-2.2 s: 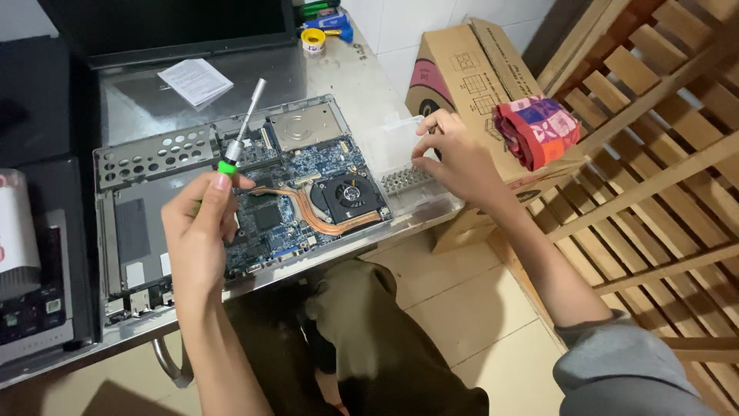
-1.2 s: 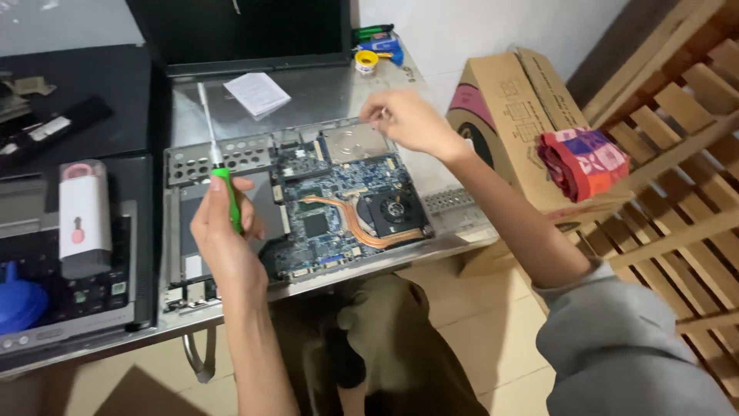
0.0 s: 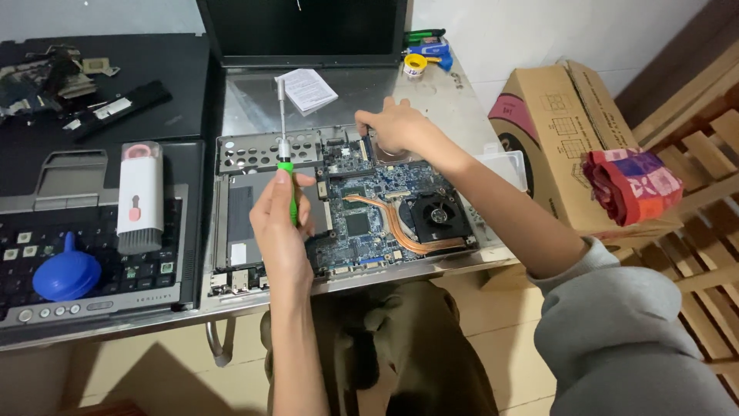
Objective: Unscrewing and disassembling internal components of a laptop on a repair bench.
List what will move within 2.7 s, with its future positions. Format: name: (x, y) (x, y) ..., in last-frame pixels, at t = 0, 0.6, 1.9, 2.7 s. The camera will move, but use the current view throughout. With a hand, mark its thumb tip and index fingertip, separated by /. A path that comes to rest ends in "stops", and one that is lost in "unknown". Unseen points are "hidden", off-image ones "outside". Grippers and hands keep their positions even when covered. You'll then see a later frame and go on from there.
green-handled screwdriver: (285, 151) (269, 155) (88, 275) (114, 270)
left hand: (279, 175)/(312, 185) (262, 177)/(298, 186) (34, 264)/(79, 265) (63, 249)/(101, 262)
right hand: (377, 135)/(366, 131) (364, 138)/(361, 140) (229, 243)/(220, 244) (236, 272)/(219, 274)

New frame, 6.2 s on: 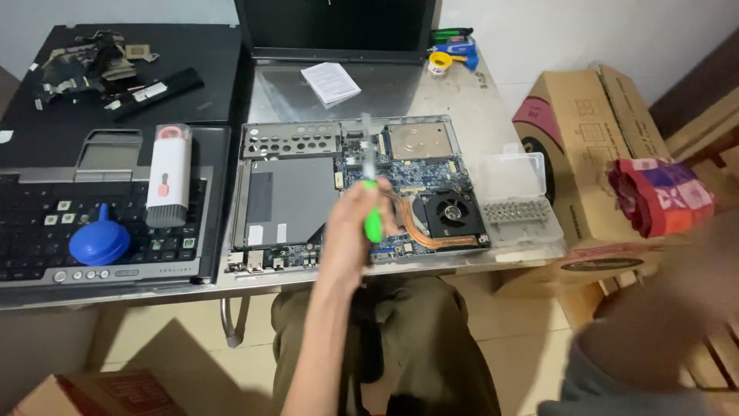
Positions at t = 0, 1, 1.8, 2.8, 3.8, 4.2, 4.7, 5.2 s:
green-handled screwdriver: (369, 180) (330, 198) (247, 191) stops
clear plastic screwdriver bit case: (516, 206) (516, 206) (522, 177) (479, 83) (469, 68) stops
left hand: (375, 189)/(388, 181) (339, 202)/(355, 195) (254, 192)/(270, 190) stops

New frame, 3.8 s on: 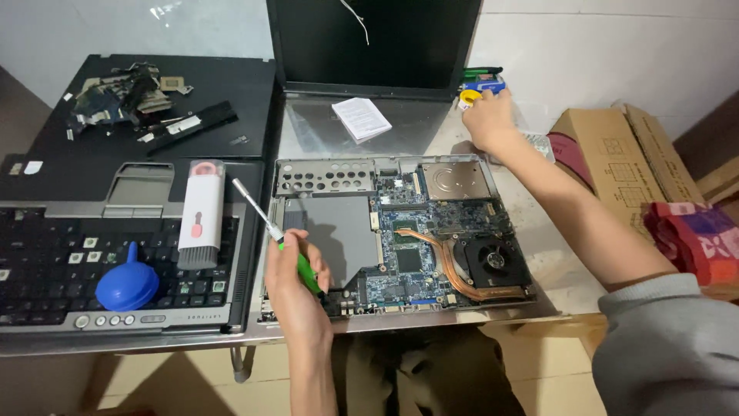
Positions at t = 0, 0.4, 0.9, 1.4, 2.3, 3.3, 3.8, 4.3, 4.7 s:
right hand: (479, 123)/(480, 120) (487, 125)/(486, 123) (479, 141)/(486, 127) (547, 135)/(548, 144) (519, 160)/(519, 155) (529, 158)/(528, 150) (526, 159)/(521, 156) (515, 158)/(513, 152) (509, 162)/(510, 156)

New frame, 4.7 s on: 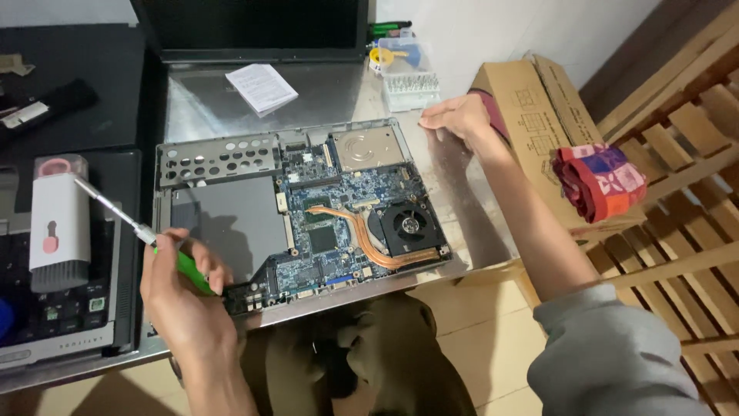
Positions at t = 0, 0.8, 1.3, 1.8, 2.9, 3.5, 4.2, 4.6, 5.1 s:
green-handled screwdriver: (148, 236) (151, 231) (155, 231) (189, 224) (311, 230) (365, 189) (508, 181) (526, 195) (254, 211)
open laptop base with exposed motherboard: (300, 217) (300, 217) (300, 217) (285, 216) (349, 128) (388, 115) (421, 104) (404, 114) (429, 110)
left hand: (157, 240)/(184, 232) (162, 235)/(188, 228) (172, 234)/(191, 229) (214, 226)/(221, 228) (304, 242)/(313, 219) (359, 218)/(352, 194) (497, 221)/(499, 183) (513, 228)/(515, 176) (271, 211)/(283, 218)
right hand: (426, 122)/(427, 115) (428, 113)/(429, 111) (431, 120)/(426, 126) (394, 93)/(392, 117) (594, 72)/(529, 60) (607, 89)/(530, 59) (597, 108)/(542, 62) (586, 92)/(535, 66) (570, 71)/(530, 58)

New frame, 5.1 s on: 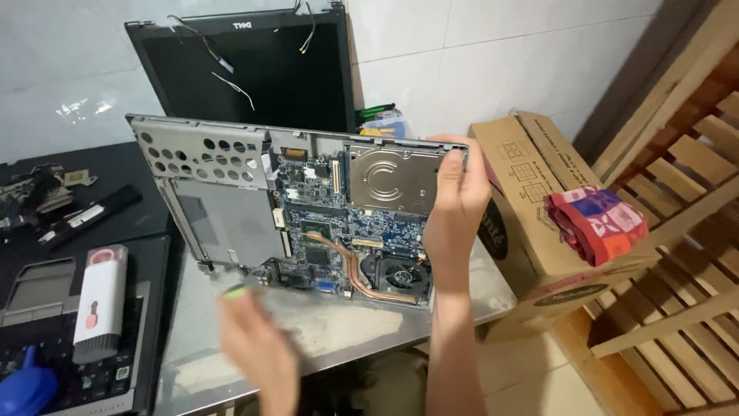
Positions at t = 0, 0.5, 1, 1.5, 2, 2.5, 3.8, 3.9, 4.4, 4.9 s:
green-handled screwdriver: (236, 291) (139, 307) (167, 329) (171, 318) (331, 300) stops
open laptop base with exposed motherboard: (300, 213) (309, 265) (302, 288) (303, 279) (297, 283) stops
left hand: (248, 290)/(264, 294) (208, 309)/(174, 333) (221, 340)/(184, 374) (225, 329)/(196, 357) (334, 311)/(326, 325) (335, 313)/(325, 324) (334, 313)/(328, 315) stops
right hand: (454, 150)/(429, 142) (433, 171)/(430, 177) (374, 198)/(392, 200) (379, 190)/(392, 189) (416, 146)/(413, 145) (411, 143)/(406, 144) (413, 143)/(414, 146) (413, 143)/(411, 146) (416, 150)/(419, 147) (417, 147)/(419, 149)

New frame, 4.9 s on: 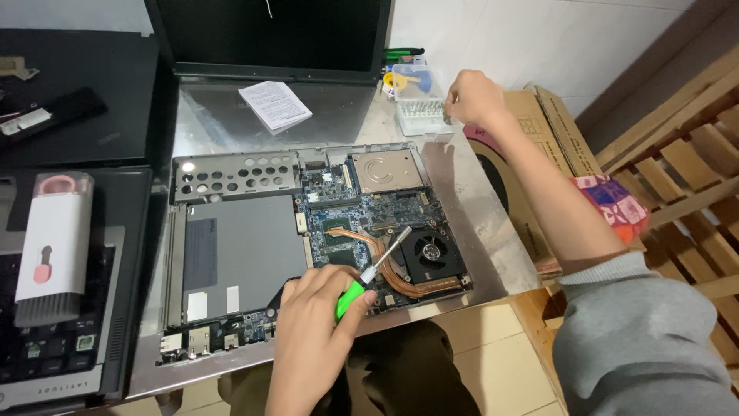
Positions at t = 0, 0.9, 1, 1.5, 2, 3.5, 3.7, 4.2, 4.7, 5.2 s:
green-handled screwdriver: (369, 275) (369, 278) (369, 278) (343, 259) (336, 257) (223, 284) (126, 277) (122, 293) (134, 269) (372, 204)
open laptop base with exposed motherboard: (314, 244) (314, 244) (314, 244) (314, 244) (314, 244) (314, 244) (314, 244) (328, 242) (344, 209) (381, 174)
left hand: (371, 295)/(358, 292) (372, 298)/(359, 295) (373, 299)/(359, 294) (350, 281)/(348, 283) (336, 283)/(337, 248) (248, 281)/(242, 283) (165, 280)/(171, 315) (153, 291)/(165, 330) (162, 273)/(172, 299) (355, 249)/(327, 216)
right hand: (455, 107)/(457, 110) (409, 98)/(419, 99) (408, 101)/(417, 101) (406, 86)/(404, 93) (379, 178)/(382, 184) (498, 185)/(574, 88) (517, 186)/(502, 160) (412, 163)/(410, 180) (486, 146)/(480, 157) (553, 163)/(532, 168)

